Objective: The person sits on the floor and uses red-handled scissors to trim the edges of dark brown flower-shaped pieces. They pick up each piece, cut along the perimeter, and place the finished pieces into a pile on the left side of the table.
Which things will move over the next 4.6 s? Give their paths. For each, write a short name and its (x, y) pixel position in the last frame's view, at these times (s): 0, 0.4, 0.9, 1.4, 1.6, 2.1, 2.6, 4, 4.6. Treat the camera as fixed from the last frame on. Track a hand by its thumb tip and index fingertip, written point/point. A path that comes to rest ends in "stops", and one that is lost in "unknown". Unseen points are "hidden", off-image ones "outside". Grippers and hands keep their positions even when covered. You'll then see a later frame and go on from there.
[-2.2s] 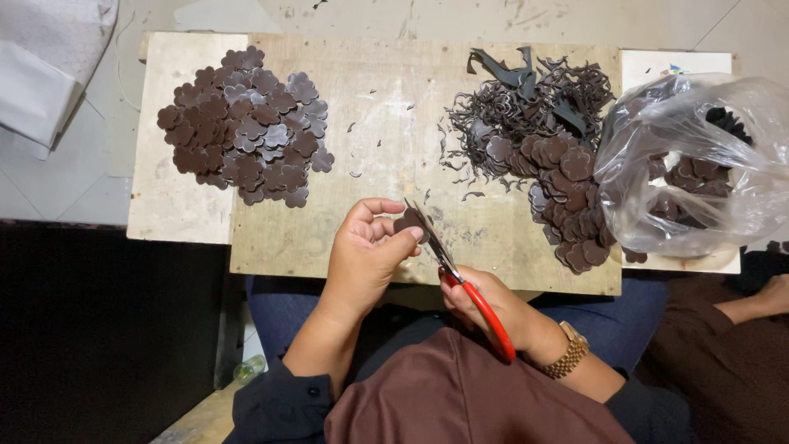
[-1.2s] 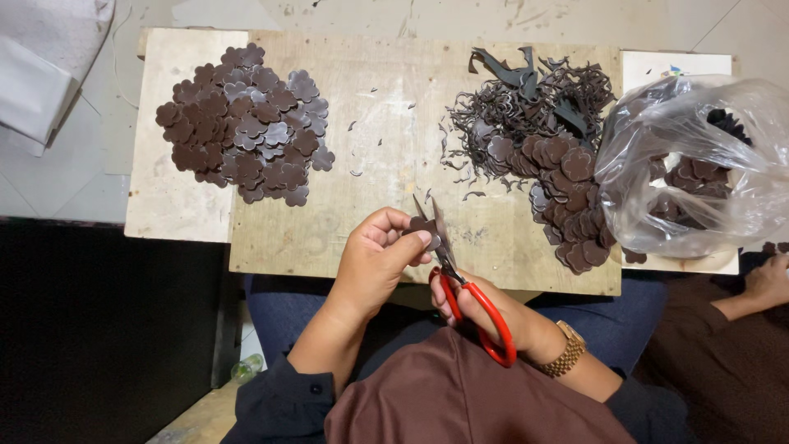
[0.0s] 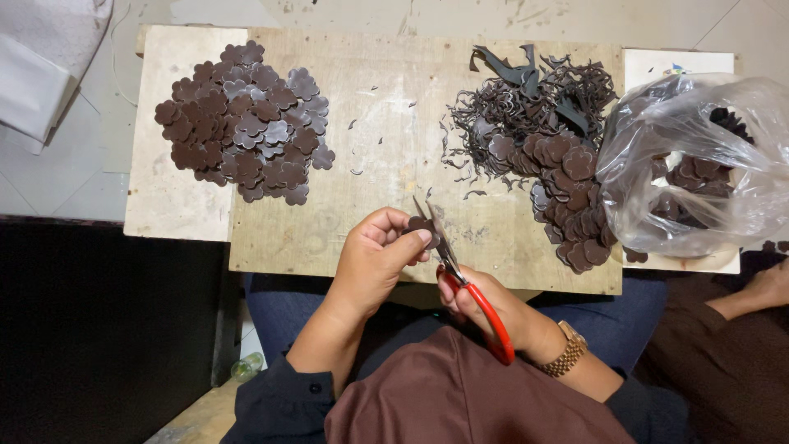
red-handled scissors: (457, 275) (401, 272) (324, 294) (78, 318) (73, 332) (20, 359) outside (109, 321) (121, 318)
brown flower-shaped piece: (422, 232) (378, 235) (311, 258) (68, 283) (59, 295) outside outside (94, 286) (102, 284)
left hand: (425, 234)/(421, 231) (377, 235)/(373, 234) (311, 256)/(310, 258) (65, 281)/(72, 281) (52, 297)/(60, 292) outside outside (93, 277)/(101, 280) (101, 276)/(109, 279)
right hand: (461, 295)/(452, 304) (401, 295)/(394, 302) (315, 315)/(319, 319) (58, 329)/(90, 344) (44, 346)/(80, 356) outside/(36, 389) outside/(13, 396) (73, 351)/(132, 347) (90, 341)/(142, 343)

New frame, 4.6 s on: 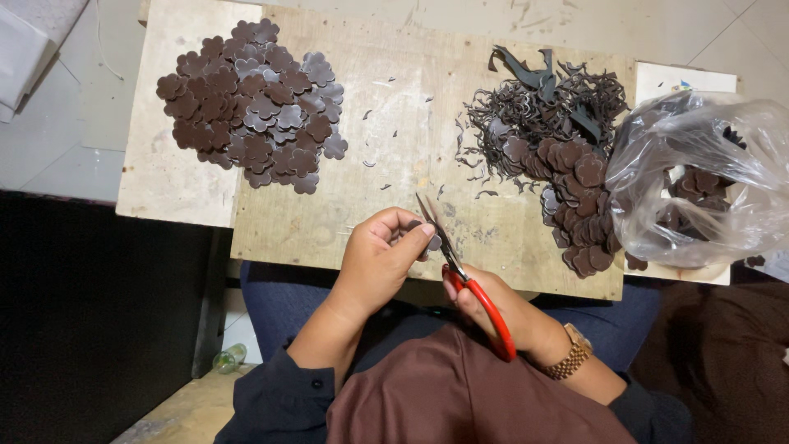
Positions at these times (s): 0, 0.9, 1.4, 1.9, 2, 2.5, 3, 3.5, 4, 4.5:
red-handled scissors: (459, 273) (505, 231) (540, 224) (567, 226) (571, 226) (601, 227) (609, 214) (616, 208) stops
brown flower-shaped piece: (424, 238) (430, 211) (365, 167) hidden hidden hidden hidden hidden hidden hidden
left hand: (428, 229)/(429, 233) (428, 216)/(427, 199) (357, 171)/(357, 168) (469, 238)/(411, 183) (491, 253)/(437, 184) (539, 206)/(509, 149) (492, 118)/(430, 68) (556, 122)/(516, 67) (579, 192)/(541, 134) (595, 172)/(572, 114)
right hand: (460, 293)/(459, 301) (502, 238)/(489, 256) (517, 231)/(510, 250) (542, 236)/(536, 251) (544, 237)/(537, 251) (573, 229)/(565, 246) (581, 218)/(573, 233) (585, 216)/(576, 230) stops

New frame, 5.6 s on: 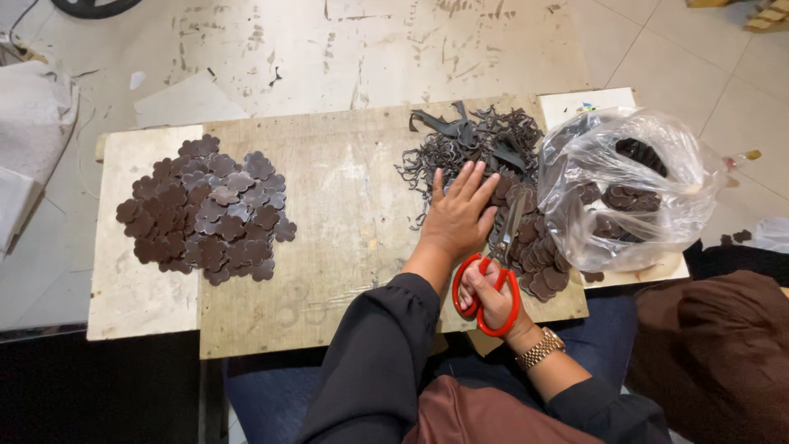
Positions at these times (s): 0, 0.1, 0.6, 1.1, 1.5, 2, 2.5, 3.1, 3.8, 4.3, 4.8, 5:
red-handled scissors: (499, 260) (498, 261) (501, 263) (483, 247) (351, 283) (270, 304) (271, 286) (276, 284) (262, 323) (269, 319) (250, 345) (231, 348)
brown flower-shaped piece: hidden hidden hidden hidden hidden hidden hidden (187, 269) (136, 357) (145, 391) (138, 397) (120, 385)
left hand: (494, 209)/(492, 175) (493, 207)/(492, 180) (494, 211)/(488, 189) (476, 208)/(467, 184) (290, 251)/(279, 236) (218, 276)/(184, 268) (229, 249)/(215, 257) (187, 269)/(188, 274) (166, 359)/(138, 364) (162, 388)/(148, 398) (157, 394)/(140, 410) (149, 381)/(137, 384)
right hand: (470, 268)/(470, 281) (469, 267)/(470, 283) (472, 272)/(476, 283) (462, 261)/(465, 273) (345, 314)/(356, 313) (267, 329)/(283, 329) (264, 308)/(288, 318) (269, 307)/(289, 317) (261, 355)/(278, 345) (264, 351)/(281, 343) (248, 385)/(270, 370) (225, 396)/(251, 386)

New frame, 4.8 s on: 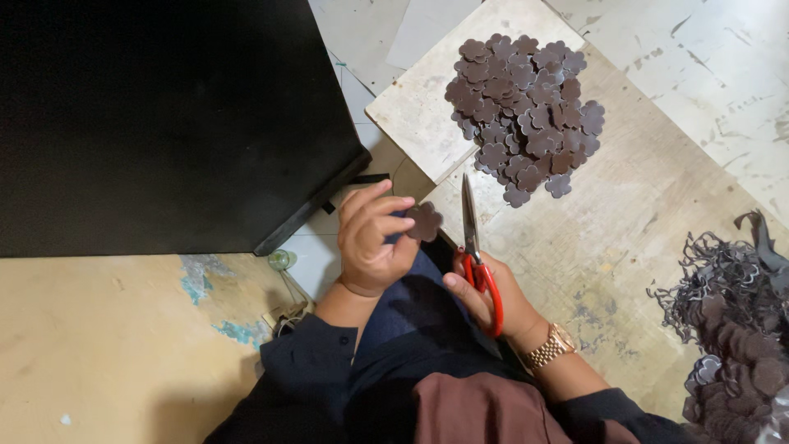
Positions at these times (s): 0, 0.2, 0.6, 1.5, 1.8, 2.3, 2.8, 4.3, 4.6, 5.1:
red-handled scissors: (473, 253) (484, 249) (477, 262) (488, 260) (495, 260) (499, 267) (519, 279) outside outside (709, 407)
brown flower-shaped piece: (424, 221) (400, 192) (415, 195) (494, 151) (494, 164) (494, 164) (494, 164) hidden hidden hidden
small stack of brown flower pieces: hidden hidden hidden hidden hidden hidden hidden (742, 381) (750, 377) (621, 306)
left hand: (413, 224)/(405, 226) (406, 206)/(394, 197) (417, 212)/(408, 201) (493, 156)/(479, 147) (484, 187)/(472, 171) (470, 215)/(489, 225) (513, 244)/(533, 255) (731, 387)/(756, 395) (717, 365)/(773, 386) (601, 307)/(640, 307)
right hand: (446, 278)/(464, 283) (449, 276)/(464, 287) (443, 293)/(462, 301) (452, 286)/(470, 296) (458, 281)/(475, 293) (461, 292)/(478, 302) (481, 308)/(494, 307) outside outside (661, 402)/(650, 418)

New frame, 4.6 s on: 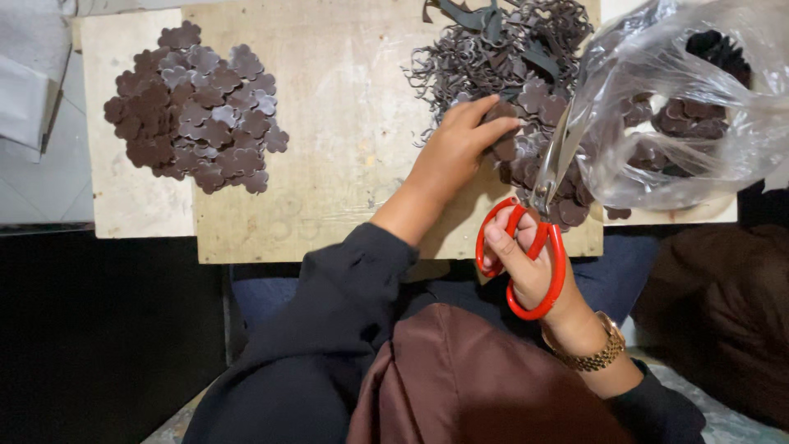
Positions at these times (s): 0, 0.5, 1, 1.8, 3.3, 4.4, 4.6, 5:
red-handled scissors: (536, 212) (436, 206) (297, 218) (230, 237) (335, 193) (493, 150) (494, 145) (484, 136)
small stack of brown flower pieces: (501, 128) (362, 179) (263, 203) (248, 191) (392, 157) (452, 156) (457, 144) (456, 116)
left hand: (479, 142)/(514, 120) (347, 196)/(358, 172) (239, 215)/(241, 193) (230, 215)/(215, 185) (386, 200)/(373, 158) (448, 187)/(430, 121) (450, 177)/(431, 111) (451, 147)/(409, 81)
right hand: (494, 232)/(495, 241) (405, 237)/(418, 253) (282, 254)/(306, 259) (221, 272)/(252, 278) (320, 226)/(341, 230) (476, 164)/(471, 176) (464, 162)/(466, 170) (451, 148)/(457, 150)

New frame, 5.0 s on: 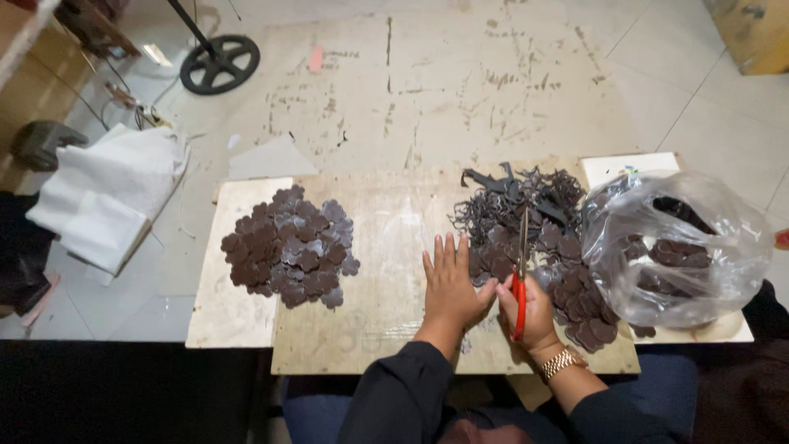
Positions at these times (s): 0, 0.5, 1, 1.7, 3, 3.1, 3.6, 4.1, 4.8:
red-handled scissors: (520, 274) (520, 271) (519, 270) (520, 270) (517, 271) (516, 270) (531, 263) (527, 263) (545, 261)
left hand: (494, 282)/(460, 235) (497, 277)/(462, 233) (499, 275)/(463, 233) (500, 275)/(466, 235) (497, 274)/(463, 234) (497, 274)/(463, 234) (501, 275)/(463, 234) (499, 276)/(462, 236) (466, 287)/(452, 272)
right hand: (495, 282)/(500, 284) (494, 279)/(500, 280) (495, 278)/(501, 275) (496, 280)/(503, 278) (494, 281)/(502, 279) (493, 280)/(501, 275) (504, 274)/(511, 276) (501, 273)/(508, 271) (517, 269)/(522, 271)

